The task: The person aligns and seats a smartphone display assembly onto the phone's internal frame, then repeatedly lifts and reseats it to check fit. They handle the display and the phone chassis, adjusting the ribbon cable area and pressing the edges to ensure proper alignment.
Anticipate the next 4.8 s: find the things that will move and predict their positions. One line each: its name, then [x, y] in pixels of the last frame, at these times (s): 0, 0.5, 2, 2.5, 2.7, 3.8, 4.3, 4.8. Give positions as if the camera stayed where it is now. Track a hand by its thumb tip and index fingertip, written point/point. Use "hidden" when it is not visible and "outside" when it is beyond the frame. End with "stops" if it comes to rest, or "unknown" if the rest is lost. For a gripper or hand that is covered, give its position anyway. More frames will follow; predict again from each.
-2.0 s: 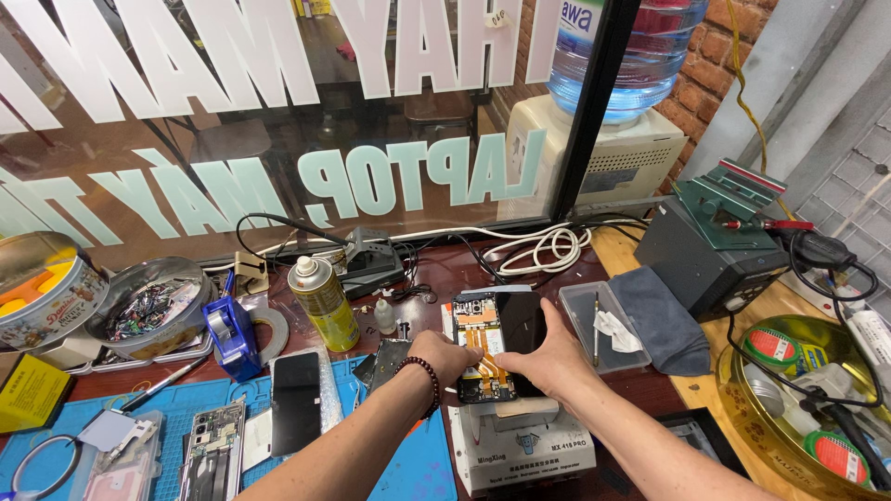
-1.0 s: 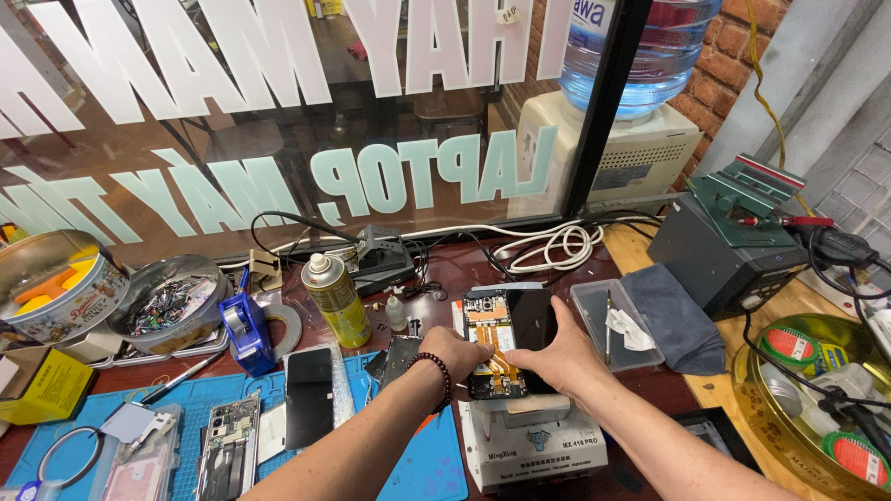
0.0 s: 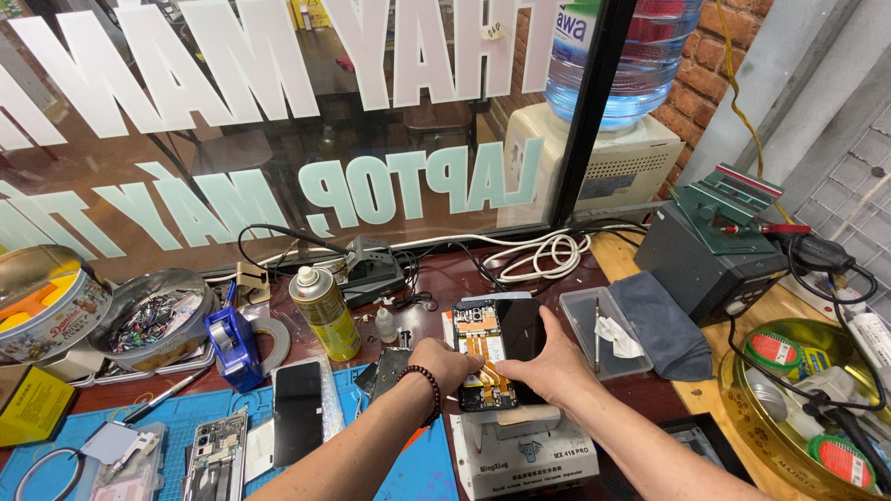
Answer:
right hand: [497, 373]/[548, 309] [499, 372]/[547, 308] [498, 373]/[547, 307] [498, 372]/[547, 306] [499, 372]/[547, 308] [498, 370]/[545, 305] [497, 369]/[547, 305] [561, 343]/[550, 331]

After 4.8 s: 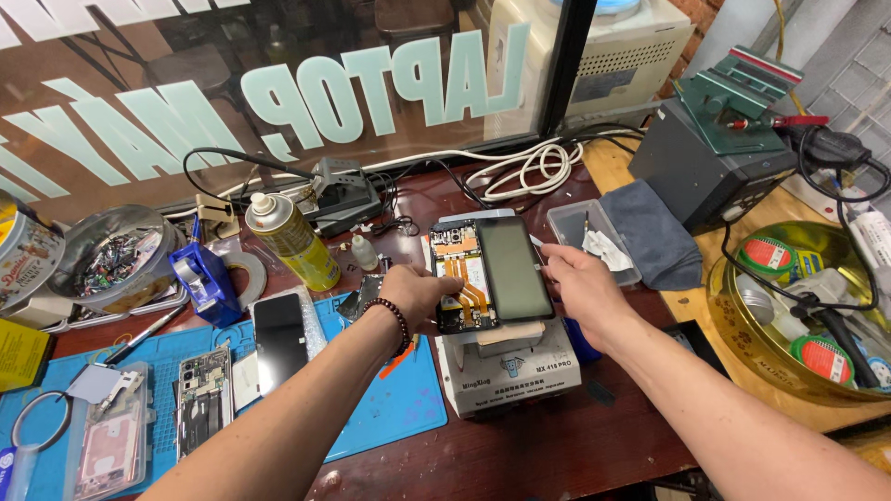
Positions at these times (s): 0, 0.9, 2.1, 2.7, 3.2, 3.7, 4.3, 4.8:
open phone chassis with orange ribbon cables: [462, 276] [461, 280] [501, 244] [497, 262] [497, 262] [487, 271] stops
black smartphone display assembly: [515, 270] [514, 272] [539, 242] [529, 254] [530, 250] [521, 251] [516, 240] [516, 238]
left hand: [462, 282]/[447, 288] [463, 282]/[445, 292] [511, 250]/[488, 249] [506, 265]/[485, 266] [507, 265]/[486, 266] [496, 277]/[475, 282] [491, 276]/[473, 284] [473, 282]/[453, 269]
right hand: [549, 260]/[538, 249] [539, 269]/[533, 261] [530, 246]/[539, 237] [532, 254]/[547, 240] [521, 262]/[549, 231] [508, 268]/[517, 228] [502, 264]/[502, 248] [503, 266]/[490, 238]

